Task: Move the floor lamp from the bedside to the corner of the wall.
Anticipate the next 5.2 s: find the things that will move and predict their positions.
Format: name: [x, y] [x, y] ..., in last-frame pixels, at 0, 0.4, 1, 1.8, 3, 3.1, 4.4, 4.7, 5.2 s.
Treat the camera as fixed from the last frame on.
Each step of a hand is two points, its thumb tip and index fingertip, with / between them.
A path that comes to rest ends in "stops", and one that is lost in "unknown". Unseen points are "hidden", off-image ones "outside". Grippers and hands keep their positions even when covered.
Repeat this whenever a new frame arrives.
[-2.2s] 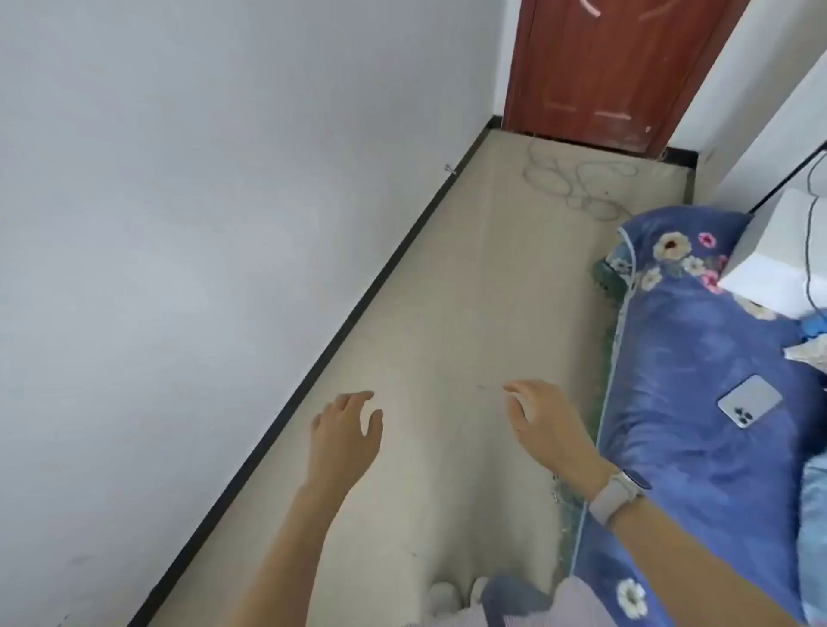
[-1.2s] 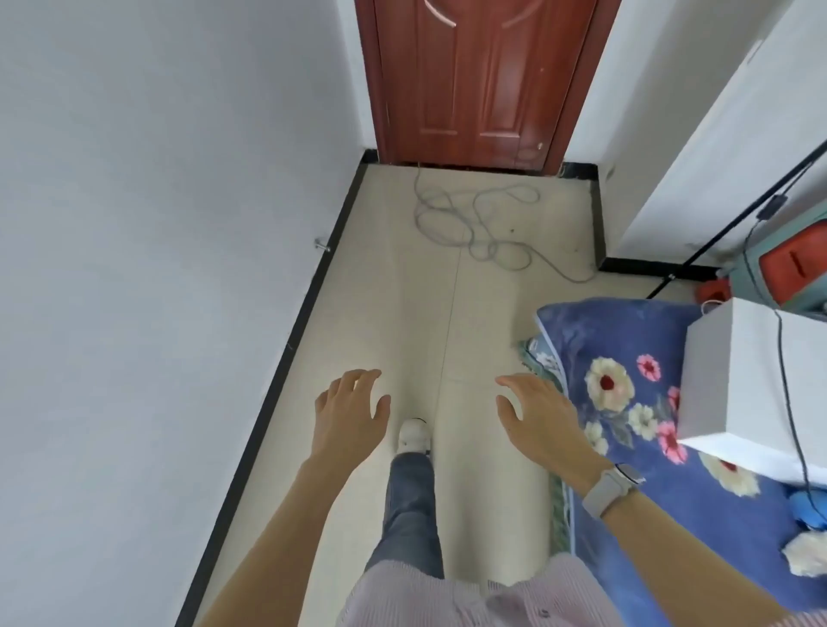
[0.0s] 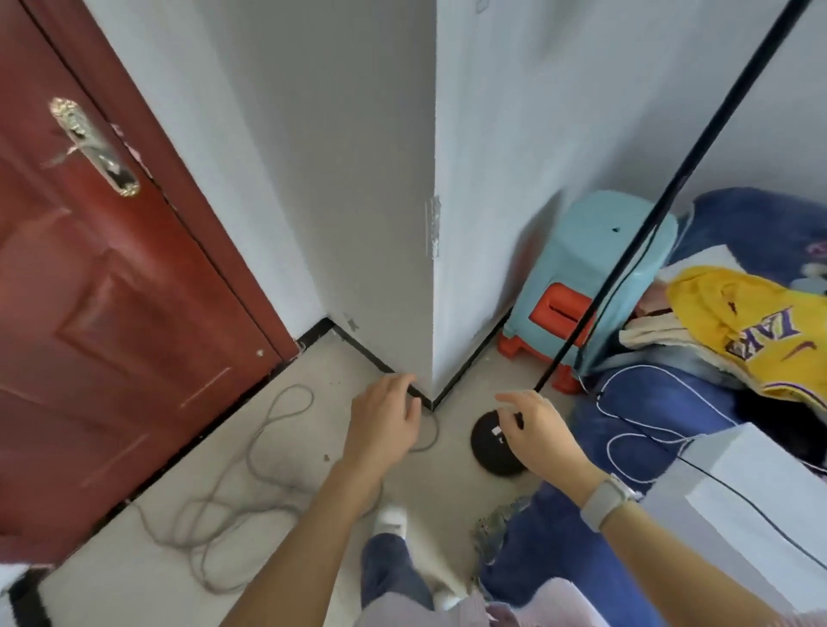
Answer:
black floor lamp with white shade: [659, 212] [659, 212] [660, 221] [628, 225] [746, 126] [785, 139] hidden hidden hidden
black power cord with inline switch: [704, 472] [704, 472] [704, 472] [704, 472] [729, 510] [751, 533] outside hidden hidden
left hand: [413, 399]/[410, 377] [514, 286]/[523, 274] [613, 279]/[617, 250] [615, 283]/[622, 282] [652, 224]/[662, 231] [669, 247]/[677, 258] unknown
right hand: [502, 412]/[492, 397] [603, 306]/[622, 298] [588, 299]/[588, 301] [578, 321]/[579, 308] [582, 313]/[574, 300] [585, 331]/[571, 322] unknown

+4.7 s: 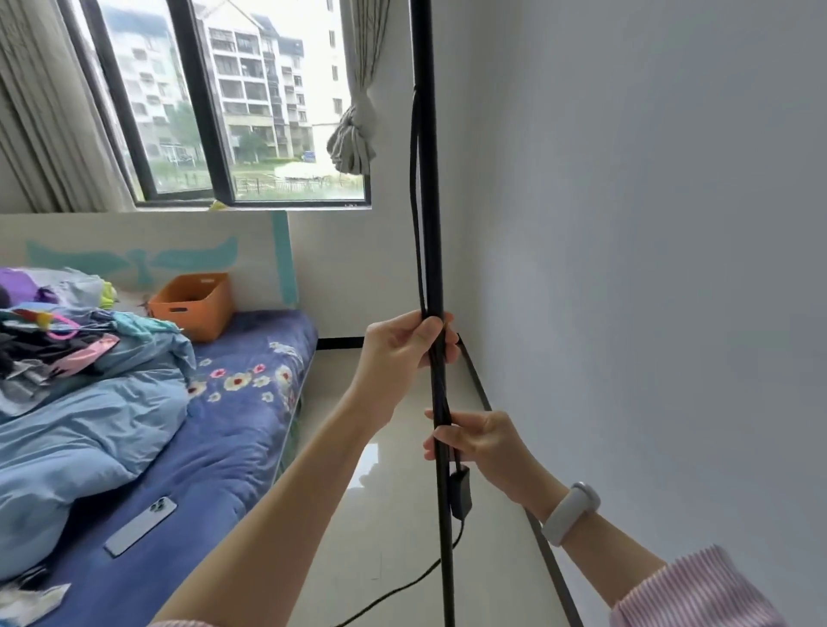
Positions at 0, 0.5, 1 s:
black floor lamp with white shade: [433, 259] [425, 198] [428, 169]
black power cord with inline switch: [460, 504] [434, 348] [433, 278]
left hand: [434, 326]/[454, 328] [426, 225]/[432, 223] [428, 190]/[434, 188]
right hand: [437, 435]/[425, 421] [423, 289]/[416, 286] [426, 236]/[422, 232]

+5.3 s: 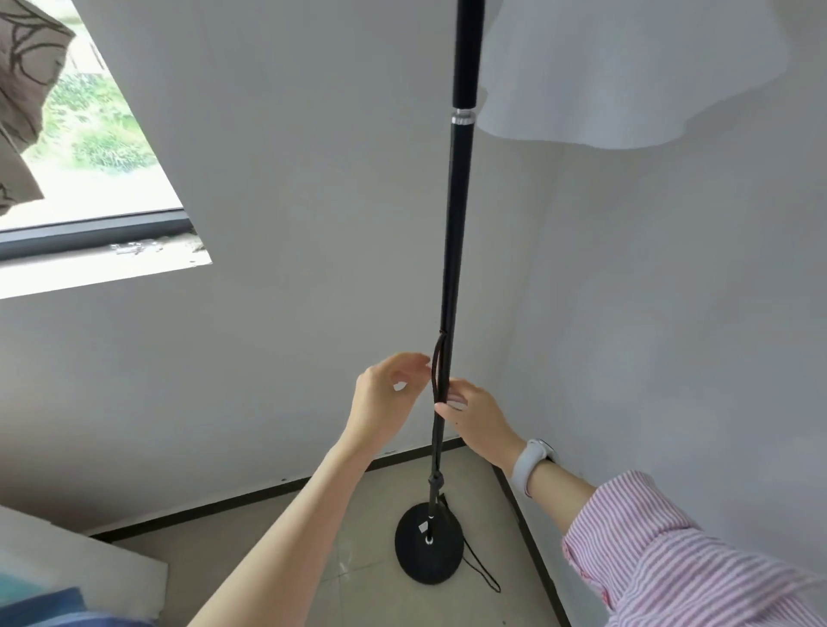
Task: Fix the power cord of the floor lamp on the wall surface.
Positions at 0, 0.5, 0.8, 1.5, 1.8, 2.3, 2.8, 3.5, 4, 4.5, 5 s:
black power cord with inline switch: [437, 483] [468, 497] [572, 546] [694, 622] [791, 574] outside outside [614, 527] [581, 484] [578, 477] [580, 474]
left hand: [426, 371]/[435, 362] [444, 389]/[453, 386] [455, 376]/[458, 371] [580, 415]/[592, 421] [594, 425]/[608, 425] [617, 463]/[636, 434] [633, 570]/[657, 579] [551, 512]/[598, 495] [549, 455]/[568, 457] [553, 452]/[563, 461] [554, 437]/[560, 443]
right hand: [436, 400]/[428, 387] [450, 435]/[451, 458] [558, 492]/[552, 509] [690, 541]/[689, 572] outside/[811, 609] outside outside [650, 589]/[641, 593] [598, 508]/[592, 512] [588, 489]/[591, 494] [587, 501]/[589, 501]

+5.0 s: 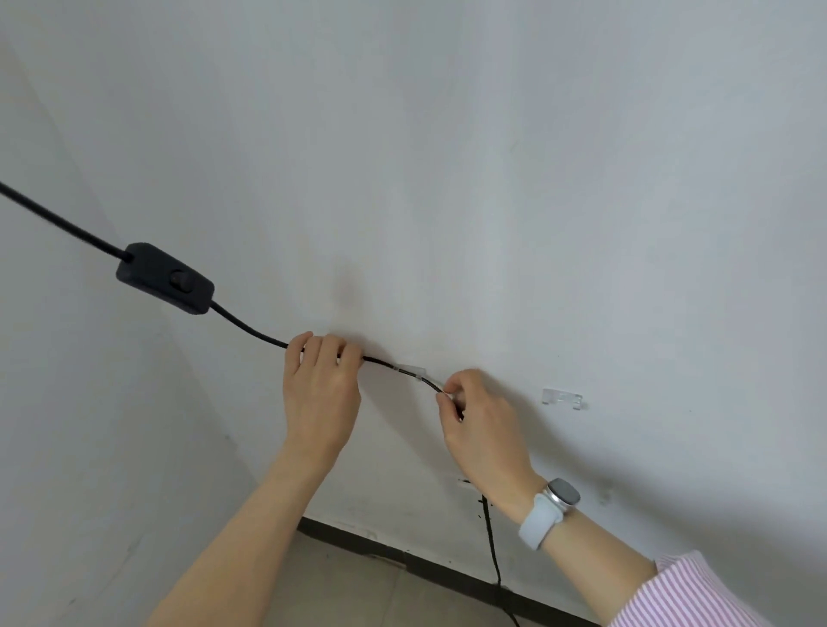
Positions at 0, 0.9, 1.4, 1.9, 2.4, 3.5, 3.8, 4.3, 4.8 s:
black power cord with inline switch: [403, 370] [424, 374] [419, 375] [425, 377] [427, 377] [537, 397] [534, 395] [540, 390] [546, 384]
left hand: [329, 362]/[344, 359] [393, 375]/[398, 373] [379, 361]/[373, 366] [362, 361]/[363, 365] [439, 413]/[459, 392] [526, 391]/[522, 389] [512, 380]/[508, 392] [512, 384]/[508, 385] [599, 468]/[579, 477]
right hand: [442, 391]/[445, 390] [453, 376]/[457, 384] [467, 416]/[468, 413] [478, 406]/[481, 420] [470, 420]/[470, 420] [582, 383]/[585, 389] [610, 420]/[615, 428] [608, 518]/[600, 528] [613, 494]/[617, 521]

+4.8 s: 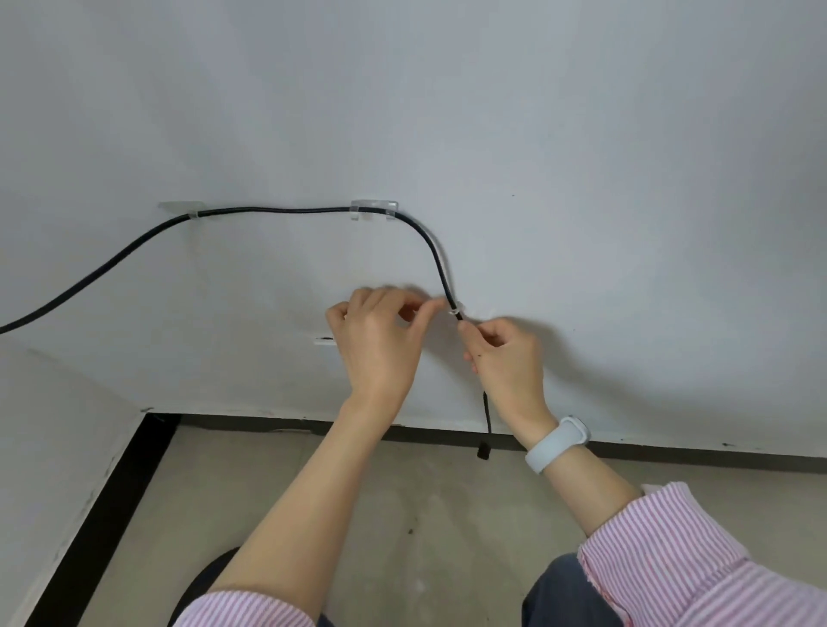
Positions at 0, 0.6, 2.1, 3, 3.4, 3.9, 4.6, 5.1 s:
black power cord with inline switch: [381, 211] [396, 212] [455, 336] [460, 334] [465, 338] [467, 340] [481, 341] [472, 341]
left hand: [441, 293]/[425, 308] [453, 285]/[423, 311] [361, 443]/[370, 438] [351, 410]/[355, 410] [359, 407]/[352, 406] [353, 405]/[333, 394] [356, 408]/[345, 396] [352, 394]/[341, 382]
right hand: [461, 318]/[464, 342] [457, 338]/[452, 352] [421, 406]/[415, 415] [410, 411]/[405, 397] [422, 411]/[413, 397] [433, 420]/[424, 405] [458, 431]/[451, 411] [427, 415]/[415, 399]

